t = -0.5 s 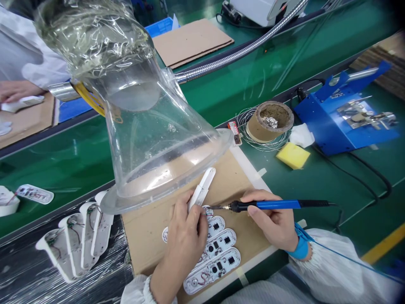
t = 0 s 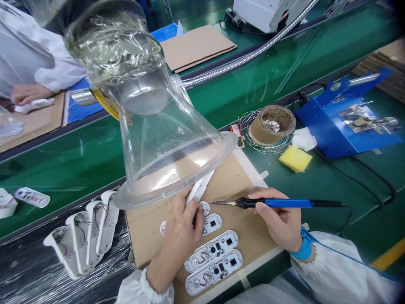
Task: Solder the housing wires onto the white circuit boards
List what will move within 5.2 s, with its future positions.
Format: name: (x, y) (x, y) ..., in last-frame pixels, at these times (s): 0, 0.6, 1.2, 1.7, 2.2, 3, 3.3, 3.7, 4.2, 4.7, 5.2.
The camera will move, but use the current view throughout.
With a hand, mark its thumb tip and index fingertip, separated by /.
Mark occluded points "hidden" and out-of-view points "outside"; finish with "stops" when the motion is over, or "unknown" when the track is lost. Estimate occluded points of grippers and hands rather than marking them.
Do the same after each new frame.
blue soldering iron: (278, 203) (269, 196) (262, 195) (252, 198) (255, 198) (256, 199) (255, 201) (254, 201) (254, 199) (251, 198) (256, 198)
white oval circuit board: (186, 218) (179, 211) (175, 214) stops
white oval circuit board: (204, 226) (193, 222) stops
white plastic housing with wires: (199, 187) (186, 184) stops
left hand: (196, 208)/(200, 211) (191, 202)/(195, 203) (189, 204)/(193, 211) (189, 205)/(193, 211) (188, 206)/(192, 212) (189, 207)/(192, 215) (190, 206)/(192, 215) (191, 207)/(192, 215) (190, 206)/(193, 212) stops
right hand: (255, 202)/(251, 200) (248, 194)/(244, 192) (241, 194)/(237, 194) (233, 198)/(229, 197) (235, 198)/(230, 197) (236, 198)/(233, 199) (235, 200)/(230, 199) (235, 199)/(230, 199) (234, 197)/(231, 197) (233, 198)/(227, 197) (236, 197)/(232, 196)

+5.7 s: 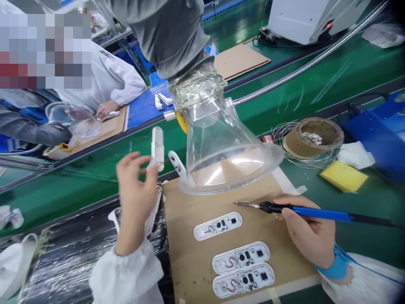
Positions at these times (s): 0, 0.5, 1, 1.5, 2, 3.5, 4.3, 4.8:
blue soldering iron: (304, 212) (304, 210) (298, 201) (299, 203) (305, 204) (311, 224) (311, 221) (313, 219)
white oval circuit board: (177, 164) (166, 147) stops
white oval circuit board: (218, 225) (218, 225) (218, 225) (221, 221) (224, 216) (220, 223) (215, 217) (215, 217)
white plastic housing with wires: (158, 149) (143, 155) stops
white plastic housing with wires: (153, 211) (156, 214) (240, 193) (261, 210) (254, 203) (229, 197) (222, 193) (222, 194)
left hand: (158, 169)/(156, 164) (160, 188)/(161, 193) (216, 199)/(219, 203) (252, 213)/(259, 220) (237, 214)/(240, 222) (225, 219)/(232, 218) (219, 212)/(225, 210) (220, 213)/(226, 214)
right hand: (281, 206)/(276, 204) (280, 205)/(275, 201) (275, 193)/(273, 176) (277, 192)/(272, 180) (282, 193)/(282, 177) (283, 217)/(277, 213) (282, 213)/(276, 210) (284, 212)/(277, 209)

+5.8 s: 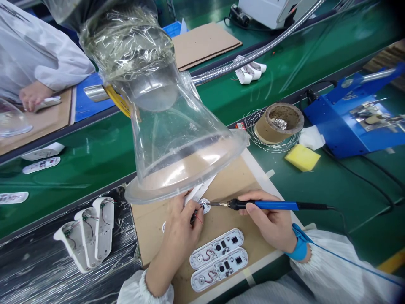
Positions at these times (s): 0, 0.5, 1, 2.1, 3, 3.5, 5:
blue soldering iron: (267, 205) (272, 204) (273, 204) (272, 207) (277, 205) (279, 201) (277, 209)
white oval circuit board: (190, 215) (190, 214) (191, 213) (193, 215) (192, 215) (192, 215) (204, 212)
white plastic housing with wires: (197, 189) (199, 188) (200, 187) (203, 188) (203, 188) (203, 187) (218, 187)
right hand: (245, 202)/(239, 200) (250, 200)/(244, 198) (251, 200)/(245, 198) (249, 205)/(244, 204) (254, 201)/(248, 202) (257, 196)/(251, 198) (251, 207)/(247, 205)

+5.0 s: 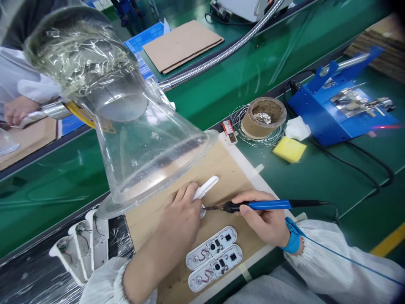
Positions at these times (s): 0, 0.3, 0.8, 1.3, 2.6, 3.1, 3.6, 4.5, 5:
blue soldering iron: (262, 205) (266, 203) (272, 199) (267, 201) (251, 203) (236, 216) (250, 213) (275, 198) (278, 197)
white oval circuit board: (197, 214) (198, 213) (177, 212) outside stops
white oval circuit board: (211, 248) (211, 248) (211, 248) (211, 248) (211, 248) (211, 248) (211, 248) (208, 243) (194, 230)
white oval circuit board: (215, 268) (215, 268) (215, 268) (215, 268) (215, 268) (215, 268) (215, 268) (215, 268) (187, 232)
white plastic housing with wires: (204, 189) (204, 189) (179, 188) outside stops
white plastic housing with wires: (99, 239) (99, 239) (99, 239) (99, 239) (201, 219) (216, 219) (226, 217) (233, 231) (196, 193)
left hand: (196, 208)/(197, 216) (195, 207)/(198, 214) (181, 201)/(181, 210) (54, 186)/(63, 185) (180, 223)/(187, 225) (210, 226)/(212, 224) (218, 224)/(223, 224) (223, 254)/(237, 248) (177, 202)/(182, 205)
right hand: (238, 205)/(233, 204) (242, 203)/(237, 202) (250, 196)/(243, 197) (249, 198)/(244, 199) (233, 202)/(226, 185) (219, 213)/(215, 205) (230, 197)/(224, 193) (252, 186)/(249, 177) (255, 190)/(257, 172)

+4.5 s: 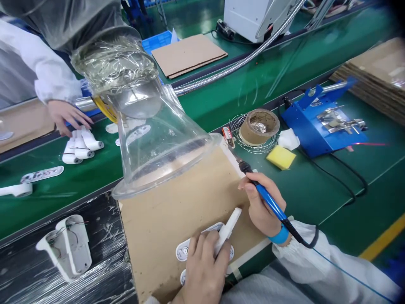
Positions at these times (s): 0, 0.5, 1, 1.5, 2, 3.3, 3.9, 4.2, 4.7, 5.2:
blue soldering iron: (267, 198) (270, 196) (267, 193) (265, 192) (264, 192) (249, 185) stops
white oval circuit board: (202, 241) (191, 226) (176, 207) stops
white oval circuit board: (208, 265) (185, 227) (191, 220) stops
white plastic housing with wires: (227, 231) (194, 192) (174, 184) (171, 177) hidden (191, 176) stops
left hand: (216, 251)/(230, 245) (176, 198)/(181, 201) (169, 184)/(169, 191) (172, 181)/(170, 188) unknown
right hand: (247, 186)/(245, 178) (250, 190)/(253, 173) (250, 188)/(250, 172) (250, 190)/(250, 172) (248, 190)/(247, 174) (230, 184)/(226, 183) stops

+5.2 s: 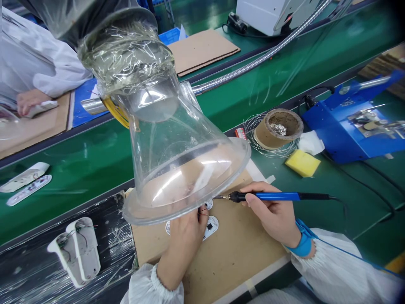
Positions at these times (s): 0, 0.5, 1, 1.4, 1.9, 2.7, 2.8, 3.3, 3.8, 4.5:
blue soldering iron: (268, 196) (266, 198) (268, 199) (355, 152) (357, 141) (287, 185) (284, 187) (273, 205) (274, 208) (277, 207)
white oval circuit board: (191, 215) (191, 216) (191, 216) (198, 207) (198, 209) (195, 216) stops
white plastic housing with wires: (202, 180) (202, 180) (201, 180) (197, 186) (198, 191) (195, 199) (196, 198) (198, 196) stops
left hand: (198, 203)/(202, 209) (198, 202)/(203, 210) (199, 202)/(203, 210) (199, 202)/(200, 207) (198, 205)/(200, 210) (193, 218)/(199, 216) (193, 218)/(199, 218) (201, 214)/(203, 213) stops
right hand: (246, 193)/(242, 193) (243, 195)/(240, 195) (245, 195)/(241, 195) (331, 142)/(318, 144) (351, 127)/(334, 131) (271, 180)/(263, 180) (269, 182)/(260, 183) (251, 202)/(246, 201) (251, 206)/(246, 206) (253, 203)/(249, 204)

